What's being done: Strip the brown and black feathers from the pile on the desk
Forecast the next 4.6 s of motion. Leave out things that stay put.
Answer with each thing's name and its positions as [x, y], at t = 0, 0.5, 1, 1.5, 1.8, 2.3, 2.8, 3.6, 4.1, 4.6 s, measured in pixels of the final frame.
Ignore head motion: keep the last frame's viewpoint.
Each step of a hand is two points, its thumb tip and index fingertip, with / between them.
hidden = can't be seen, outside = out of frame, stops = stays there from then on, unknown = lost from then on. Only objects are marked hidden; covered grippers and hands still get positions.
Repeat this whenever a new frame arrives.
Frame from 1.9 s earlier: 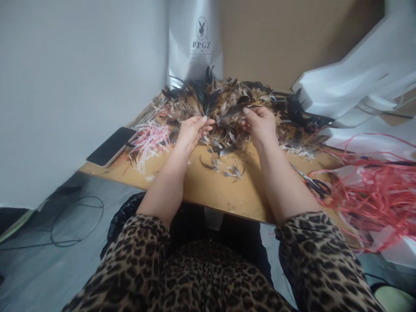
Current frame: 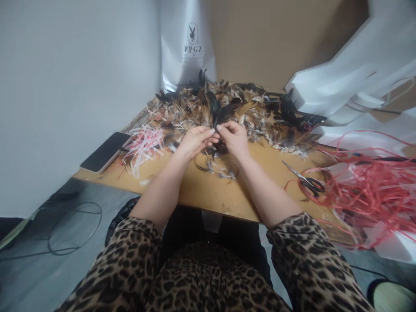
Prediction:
bunch of black and brown feathers: [214, 108] [214, 102] [187, 97] [188, 97] [203, 108] [212, 113] [212, 112] [215, 111] [215, 107] [185, 97]
dark brown feather: hidden hidden hidden [218, 139] [229, 125] [226, 127] [222, 116] hidden hidden hidden
left hand: [216, 130]/[215, 134] [219, 131]/[217, 135] [197, 115]/[196, 121] [199, 116]/[197, 122] [207, 127]/[206, 130] [213, 135]/[214, 137] [212, 131]/[213, 132] [217, 132]/[216, 135] [220, 133]/[220, 137] [195, 115]/[196, 117]
right hand: [216, 125]/[219, 130] [216, 124]/[221, 132] [223, 134]/[222, 135] [223, 138]/[224, 139] [237, 128]/[239, 126] [234, 126]/[234, 125] [213, 129]/[220, 130] [217, 125]/[222, 130] [215, 126]/[221, 134] [221, 140]/[219, 139]

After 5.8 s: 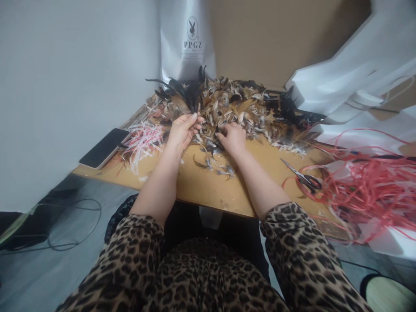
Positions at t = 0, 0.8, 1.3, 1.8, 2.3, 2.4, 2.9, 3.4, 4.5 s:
bunch of black and brown feathers: [187, 95] [206, 108] [204, 107] [211, 112] [203, 103] [207, 106] [212, 113] [213, 112] [228, 113]
slender black feather: hidden [233, 119] [229, 121] [230, 128] [226, 119] hidden hidden hidden hidden
left hand: [198, 113]/[199, 116] [211, 129]/[213, 129] [208, 126]/[210, 127] [213, 131]/[215, 132] [210, 122]/[212, 124] [213, 124]/[214, 126] [215, 128]/[216, 131] [219, 132]/[217, 136] [227, 137]/[223, 144]
right hand: [218, 134]/[220, 131] [244, 110]/[244, 115] [243, 111]/[244, 115] [243, 111]/[243, 117] [221, 117]/[220, 122] [216, 120]/[218, 126] [220, 121]/[226, 134] [216, 124]/[225, 137] [221, 131]/[222, 139]

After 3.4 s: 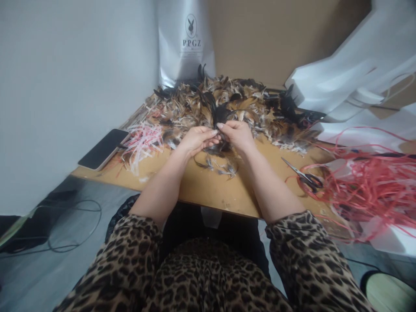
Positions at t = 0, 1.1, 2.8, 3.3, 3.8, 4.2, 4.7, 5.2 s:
bunch of black and brown feathers: [213, 111] [228, 112] hidden [222, 116] [217, 112] [218, 112] [216, 110] [221, 112]
white plastic tie strip: hidden hidden hidden [148, 144] [177, 141] [230, 126] [231, 128] [223, 136]
left hand: [219, 131]/[218, 135] [228, 136]/[224, 143] unknown
right hand: [217, 123]/[226, 136] [222, 131]/[223, 139] unknown

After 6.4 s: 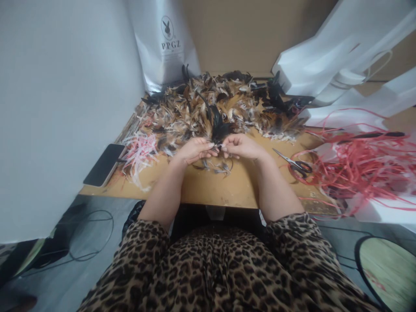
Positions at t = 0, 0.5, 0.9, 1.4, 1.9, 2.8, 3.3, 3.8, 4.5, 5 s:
bunch of black and brown feathers: [216, 124] [216, 123] [220, 121] [217, 126] [228, 118] [216, 117] [213, 122] [226, 122] [217, 127] [218, 116]
white plastic tie strip: [218, 146] [217, 142] [217, 143] [213, 146] [215, 139] [211, 136] stops
left hand: [215, 146]/[215, 149] [214, 142]/[214, 147] [217, 145]/[216, 150] [217, 152]/[215, 156] [217, 139]/[216, 145] [214, 137]/[214, 139] [210, 143]/[213, 146] [213, 136]/[214, 142] [217, 149]/[216, 154] [214, 138]/[214, 138]
right hand: [221, 149]/[223, 150] [221, 138]/[224, 142] [220, 137]/[222, 141] [215, 143]/[219, 146] unknown

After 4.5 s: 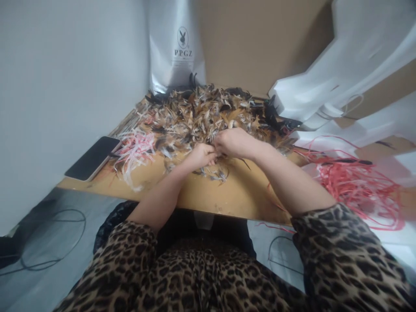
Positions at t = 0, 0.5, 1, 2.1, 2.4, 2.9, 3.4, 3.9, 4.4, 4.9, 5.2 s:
bunch of black and brown feathers: [221, 134] [223, 124] [223, 133] [226, 135] [225, 137] [223, 144] [222, 142] [220, 140] [220, 139] [217, 142] [217, 142]
white plastic tie strip: [214, 141] [214, 141] [214, 146] [221, 148] [220, 150] [219, 158] [219, 155] [217, 154] [216, 155] [215, 158] [216, 159]
left hand: [218, 155]/[216, 159] [216, 144]/[216, 144] [217, 146]/[216, 147] [221, 147]/[219, 149] [222, 150]/[218, 151] [220, 157]/[218, 156] [220, 159]/[218, 157] [219, 156]/[216, 155] [218, 154]/[214, 153] [216, 156]/[212, 153] [217, 159]/[213, 154]
right hand: [220, 147]/[220, 149] [216, 142]/[219, 145] [213, 141]/[221, 146] [216, 147]/[226, 150] [216, 150]/[224, 152] [220, 160]/[223, 161] [216, 147]/[221, 152] [217, 153]/[219, 151] [216, 155]/[219, 155] [215, 160]/[218, 160] [217, 156]/[217, 155]

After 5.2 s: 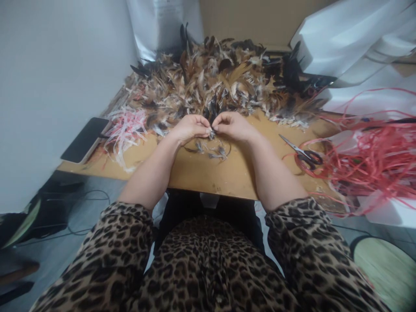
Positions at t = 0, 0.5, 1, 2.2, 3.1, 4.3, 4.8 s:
bunch of black and brown feathers: [213, 111] [214, 110] [216, 111] [213, 112] [214, 111] [214, 102] [209, 90]
white plastic tie strip: [212, 133] [210, 130] [212, 130] [212, 129] [212, 128] [213, 124] [210, 112]
left hand: [213, 132]/[209, 127] [209, 131]/[210, 124] [208, 129]/[213, 126] [208, 127]/[210, 127] [206, 129]/[207, 130] [215, 121]/[214, 124] [213, 113]/[206, 114]
right hand: [214, 130]/[214, 129] [213, 131]/[211, 130] [214, 130]/[211, 131] [215, 128]/[211, 127] [223, 122]/[219, 124] [217, 112]/[213, 113] [214, 108]/[215, 111]

